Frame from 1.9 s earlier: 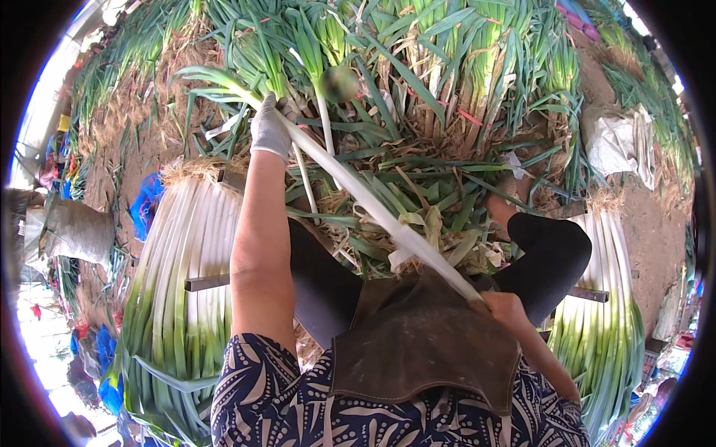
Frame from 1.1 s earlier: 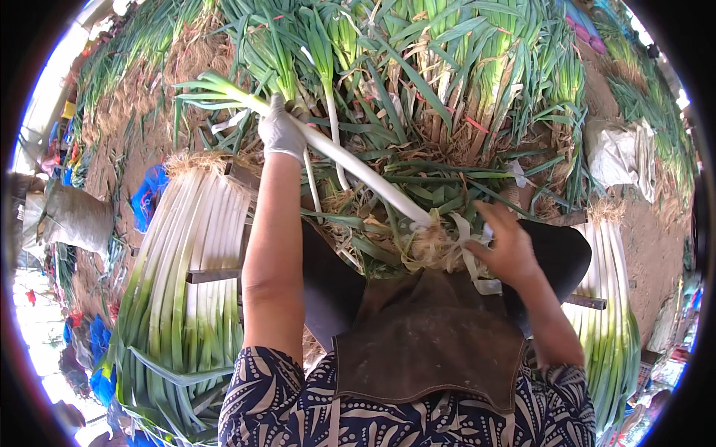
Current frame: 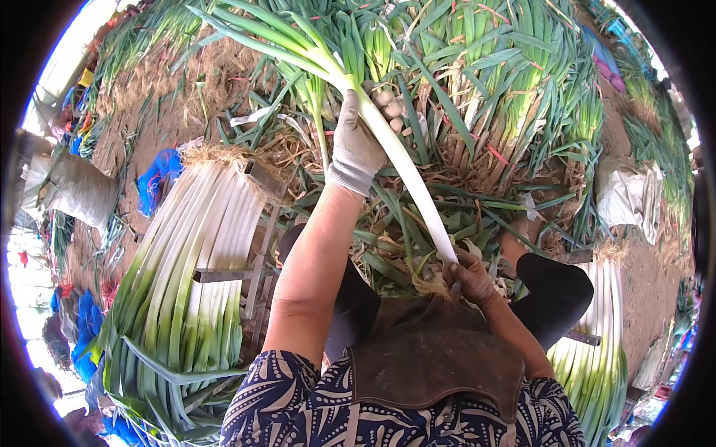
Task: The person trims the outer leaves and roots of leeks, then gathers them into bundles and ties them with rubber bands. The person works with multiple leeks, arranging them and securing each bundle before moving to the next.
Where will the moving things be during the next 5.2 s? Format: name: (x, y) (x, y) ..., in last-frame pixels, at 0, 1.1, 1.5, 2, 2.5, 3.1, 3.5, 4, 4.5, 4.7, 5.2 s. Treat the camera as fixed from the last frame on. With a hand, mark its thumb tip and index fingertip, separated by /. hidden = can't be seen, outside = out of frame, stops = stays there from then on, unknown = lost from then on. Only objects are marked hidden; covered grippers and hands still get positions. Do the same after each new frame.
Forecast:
long leek with white stalk: (364, 106) (397, 111) (393, 122) (387, 121) (385, 121) (355, 116) (364, 120) (355, 121) (353, 141) (358, 127) (330, 77)
left hand: (343, 91)/(371, 86) (405, 108)/(410, 103) (382, 96)/(396, 91) (379, 93)/(384, 88) (376, 89)/(381, 86) (328, 77)/(329, 75) (357, 83)/(363, 87) (351, 84)/(361, 77) (341, 88)/(343, 89) (348, 77)/(347, 81) (319, 48)/(313, 49)
right hand: (450, 267)/(440, 247) (434, 176)/(434, 172) (463, 171)/(459, 166) (418, 180)/(424, 165) (444, 159)/(438, 160) (484, 296)/(488, 293) (432, 245)/(438, 229) (448, 231)/(434, 229) (447, 294)/(445, 286) (455, 304)/(455, 295) (490, 295)/(488, 298)

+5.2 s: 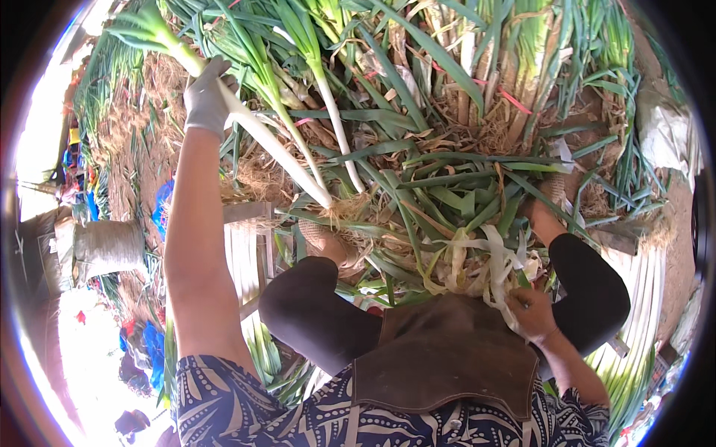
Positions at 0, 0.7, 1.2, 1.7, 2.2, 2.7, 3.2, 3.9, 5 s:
long leek with white stalk: (233, 105) (294, 78) stops
heap of trimmed green leek leaves: (436, 201) (411, 216) (403, 204) (419, 221) (433, 226) (444, 235) (474, 220) (447, 226) (455, 224)
left hand: (221, 59)/(218, 62) (356, 181)/(349, 185) (324, 178)/(316, 184) (347, 195)/(327, 200) (373, 276)/(391, 275) (370, 267)/(395, 261) (441, 194)/(440, 188) (319, 251)/(317, 259) (303, 248)/(302, 249)
right hand: (508, 302)/(507, 302) (420, 195)/(408, 175) (379, 148)/(377, 122) (444, 234)/(453, 219) (472, 169)/(473, 164) (556, 158)/(568, 163) (494, 202)/(496, 194) (543, 174)/(545, 182) (521, 189)/(523, 189)

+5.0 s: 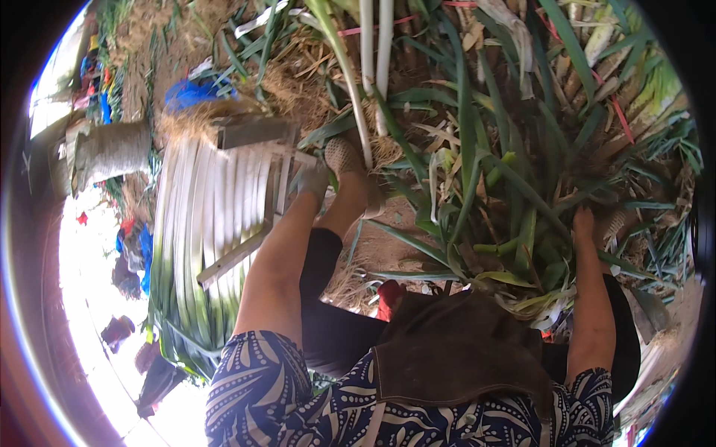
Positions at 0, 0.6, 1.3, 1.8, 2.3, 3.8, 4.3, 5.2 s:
heap of trimmed green leek leaves: (503, 207) (506, 206) (508, 215) (587, 265) stops
left hand: (327, 178)/(326, 178) (340, 124)/(331, 118) (292, 76)/(292, 71) (396, 92)/(393, 65) (417, 212)/(419, 203) (425, 227)/(422, 219) (413, 236)/(408, 226) (423, 241)/(420, 231)
right hand: (579, 201)/(579, 200) (576, 207)/(577, 207) (579, 206)/(580, 205) (634, 296)/(635, 282) (552, 286)/(553, 290) (579, 210)/(578, 210) (590, 233)/(608, 230) (514, 256)/(514, 255)

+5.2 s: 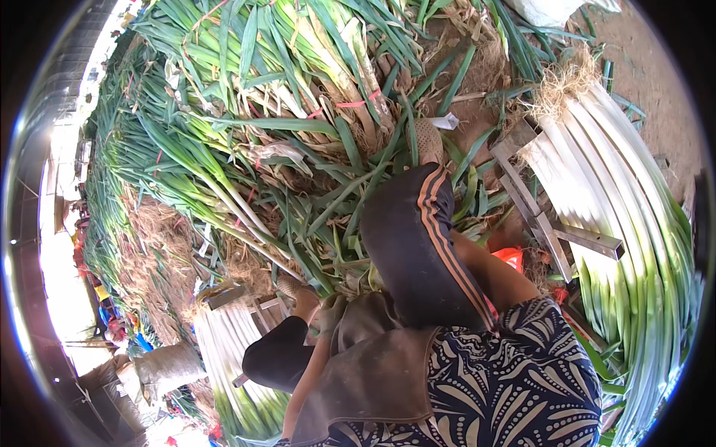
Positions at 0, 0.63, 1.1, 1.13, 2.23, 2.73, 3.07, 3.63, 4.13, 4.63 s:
heap of trimmed green leek leaves: (330, 229) (330, 229) (330, 229) (330, 229) (369, 222) (368, 240) (369, 216) (384, 212) stops
left hand: (342, 296)/(342, 293) (343, 302)/(343, 299) (348, 299)/(348, 296) (348, 298)/(349, 295) (356, 301)/(352, 282) (330, 275)/(335, 275) (310, 226)/(305, 220) (323, 68)/(317, 51) (317, 76)/(313, 67) (308, 58)/(268, 46)
right hand: (438, 244)/(444, 243) (487, 192)/(489, 203) (389, 142)/(391, 130) (390, 134)/(392, 122) (458, 126)/(462, 123) (412, 201)/(418, 196) (385, 133)/(401, 118) (471, 41)/(498, 46) (579, 70)/(586, 88) (582, 94)/(590, 109)

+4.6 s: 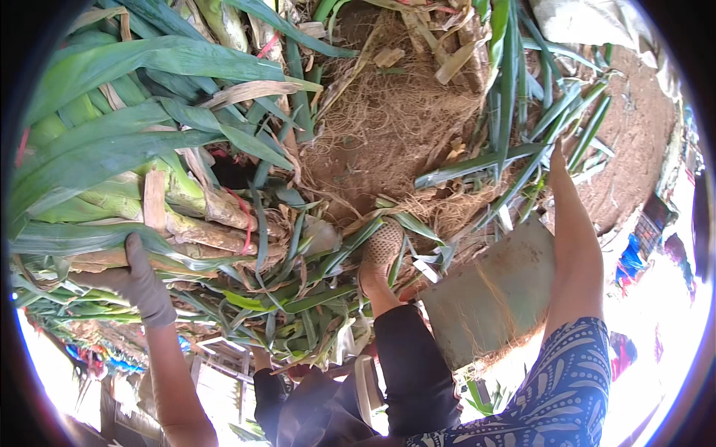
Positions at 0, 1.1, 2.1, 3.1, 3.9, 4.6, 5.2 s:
heap of trimmed green leek leaves: (296, 302) (284, 314) (291, 302) hidden hidden hidden hidden
left hand: (123, 232)/(68, 260) (241, 342)/(242, 335) (256, 312)/(261, 308) unknown
right hand: (559, 131)/(558, 138) (351, 246)/(356, 231) (338, 267)/(343, 244) unknown

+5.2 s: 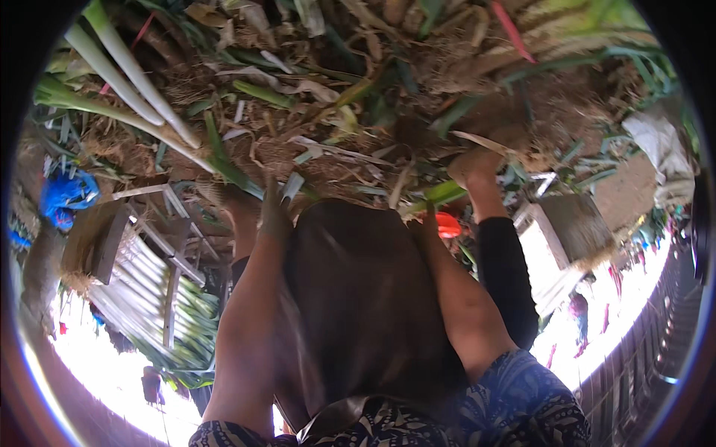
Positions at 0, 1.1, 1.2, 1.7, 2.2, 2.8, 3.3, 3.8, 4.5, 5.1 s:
handful of leek scraps and roots: (347, 140) (396, 113) (386, 113) (404, 116) (386, 109) (404, 279) hidden hidden hidden hidden
left hand: (268, 178)/(276, 179) (273, 72)/(289, 74) (273, 73)/(284, 72) (297, 71)/(273, 67) (364, 99)/(344, 84) (386, 261)/(386, 236) unknown
right hand: (437, 198)/(421, 199) (514, 148)/(526, 142) (516, 144)/(519, 143) (462, 149)/(455, 148) (423, 95)/(405, 103) (406, 229)/(388, 229) unknown

